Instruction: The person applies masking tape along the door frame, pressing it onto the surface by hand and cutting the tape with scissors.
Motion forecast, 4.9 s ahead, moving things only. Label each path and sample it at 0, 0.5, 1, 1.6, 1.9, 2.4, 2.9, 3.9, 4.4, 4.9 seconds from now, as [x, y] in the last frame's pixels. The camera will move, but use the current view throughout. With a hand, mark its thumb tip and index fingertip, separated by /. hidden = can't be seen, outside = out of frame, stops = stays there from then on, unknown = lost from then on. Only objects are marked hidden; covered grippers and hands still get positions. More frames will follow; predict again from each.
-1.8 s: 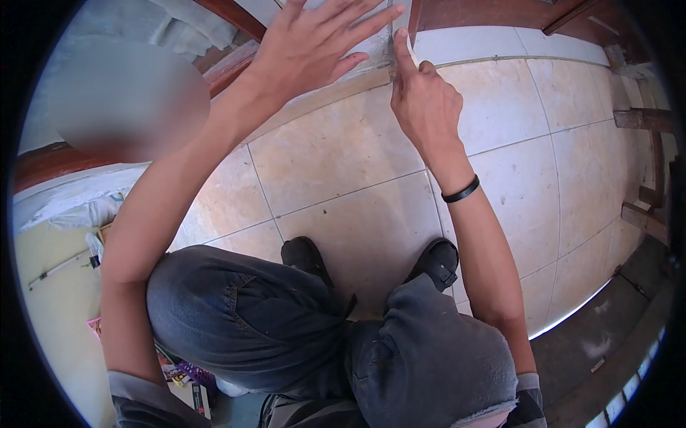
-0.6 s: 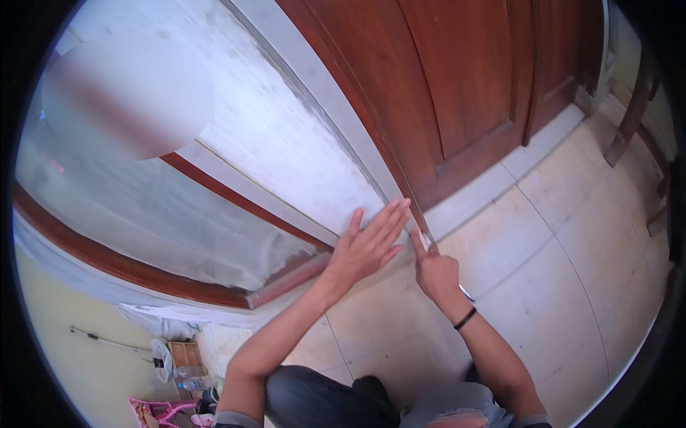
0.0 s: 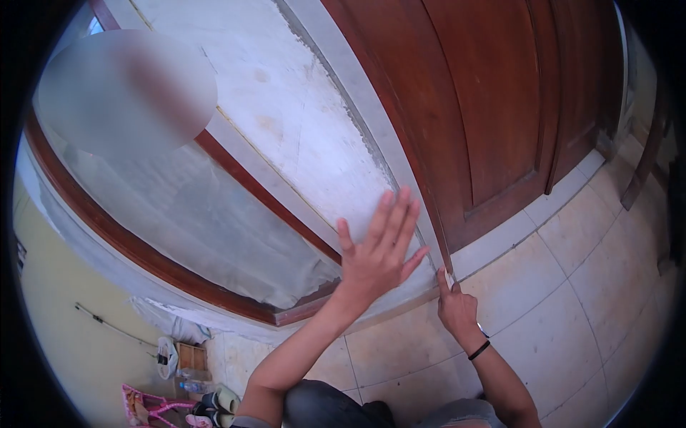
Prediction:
roll of masking tape: [448, 289] [448, 286] [448, 285] [448, 283] [448, 282] [448, 282] [448, 282] [454, 286] [452, 298] [458, 300]
left hand: [422, 246]/[412, 201] [422, 279]/[433, 247] [495, 337]/[517, 259] unknown
right hand: [444, 298]/[445, 267] [442, 301]/[446, 269] [508, 227]/[514, 219] [507, 231]/[510, 230] [490, 240]/[493, 239] [491, 244]/[493, 241] [489, 245]/[492, 235] [448, 299]/[459, 283] [451, 308]/[449, 290] [459, 310]/[455, 294]

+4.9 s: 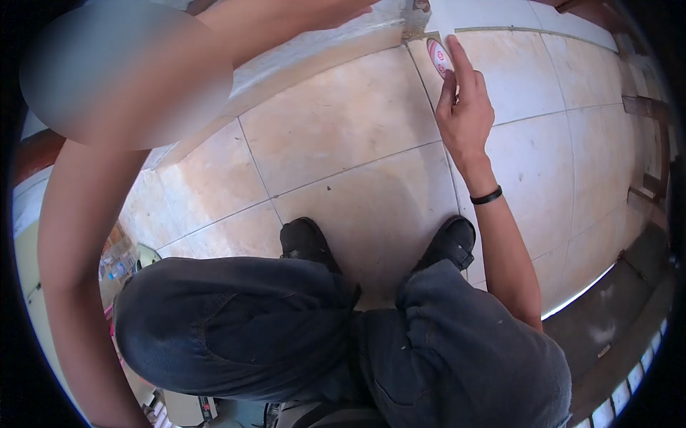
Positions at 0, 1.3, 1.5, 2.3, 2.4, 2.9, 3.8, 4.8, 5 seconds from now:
roll of masking tape: [443, 57] [422, 51] [419, 47] [424, 38] [422, 38] [421, 40] [425, 49] stops
metal scissors: hidden hidden hidden hidden hidden hidden hidden [491, 236] [478, 248]
left hand: outside outside outside [322, 142]/[321, 139] [323, 139]/[321, 136] [328, 131]/[327, 125] [399, 36]/[393, 48] [412, 20]/[419, 42] [414, 19]/[423, 35]
right hand: [446, 73]/[448, 39] [422, 52]/[417, 20] [418, 46]/[413, 17] [419, 50]/[416, 15] [418, 51]/[416, 15] [413, 54]/[415, 14] [432, 62]/[443, 18] [497, 252]/[496, 243] [473, 269]/[473, 255]

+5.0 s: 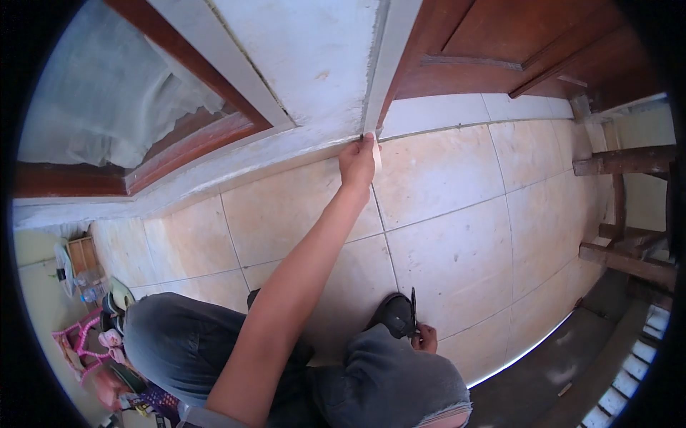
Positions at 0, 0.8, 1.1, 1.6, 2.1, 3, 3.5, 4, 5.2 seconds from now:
roll of masking tape: [374, 156] [375, 161] [377, 162] [375, 159] [373, 156] [374, 159] [373, 157] [376, 159] [120, 263]
metal scissors: [414, 318] [447, 260] [431, 162] [414, 134] [408, 132] [410, 135] [415, 130] [412, 130] [403, 206]
left hand: [369, 132]/[375, 144] [370, 137]/[381, 148] [369, 137]/[381, 151] [368, 138]/[380, 149] [369, 136]/[380, 147] [369, 138]/[382, 150] [369, 141]/[381, 151] [371, 142]/[382, 153] [83, 277]/[89, 243]
right hand: [415, 335]/[415, 323] [441, 282]/[446, 271] [446, 188]/[444, 178] [433, 148]/[427, 144] [427, 145]/[420, 142] [430, 151]/[423, 143] [434, 145]/[426, 142] [427, 144]/[419, 137] [396, 217]/[415, 202]

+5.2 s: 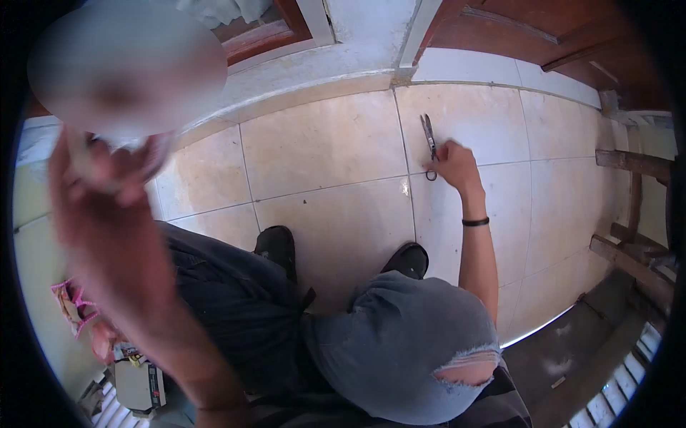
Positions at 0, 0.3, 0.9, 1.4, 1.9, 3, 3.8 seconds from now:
roll of masking tape: [118, 144] [48, 226] [54, 250] [60, 224] [71, 187] [73, 169] [152, 85]
metal scissors: [430, 147] [430, 147] [430, 147] [430, 147] [430, 147] [430, 147] [441, 169]
left hand: [71, 158]/[89, 119] [33, 265]/[37, 260] [40, 271]/[42, 270] [33, 244]/[42, 241] [41, 201]/[53, 198] [56, 156]/[67, 153] [147, 58]/[152, 91]
right hand: [423, 160]/[443, 148] [403, 64]/[435, 54] [398, 72]/[443, 48] [398, 80]/[449, 47] [399, 74]/[456, 55] unknown

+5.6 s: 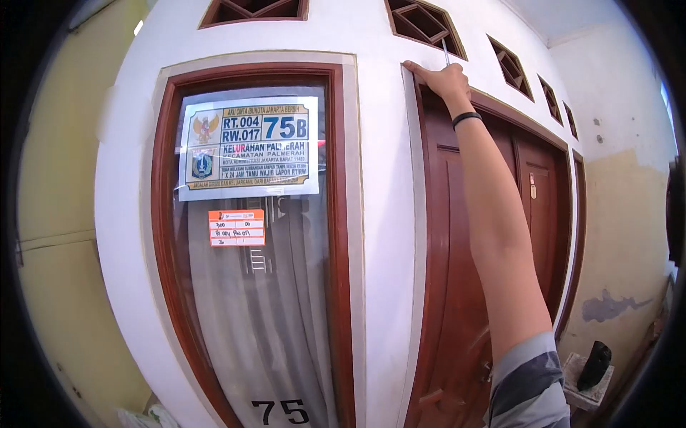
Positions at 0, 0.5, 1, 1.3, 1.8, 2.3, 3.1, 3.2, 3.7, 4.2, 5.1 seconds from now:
roll of masking tape: hidden hidden hidden [553, 377] [586, 334] [582, 342] [571, 378] [572, 382] outside hidden hidden
metal scissors: hidden hidden hidden [607, 342] [599, 324] [600, 322] [606, 340] [612, 333] [596, 337] outside hidden
black plastic bag: [595, 365] [595, 365] [595, 365] [595, 365] [595, 365] [595, 365] [596, 365] [599, 361] [591, 368] outside hidden

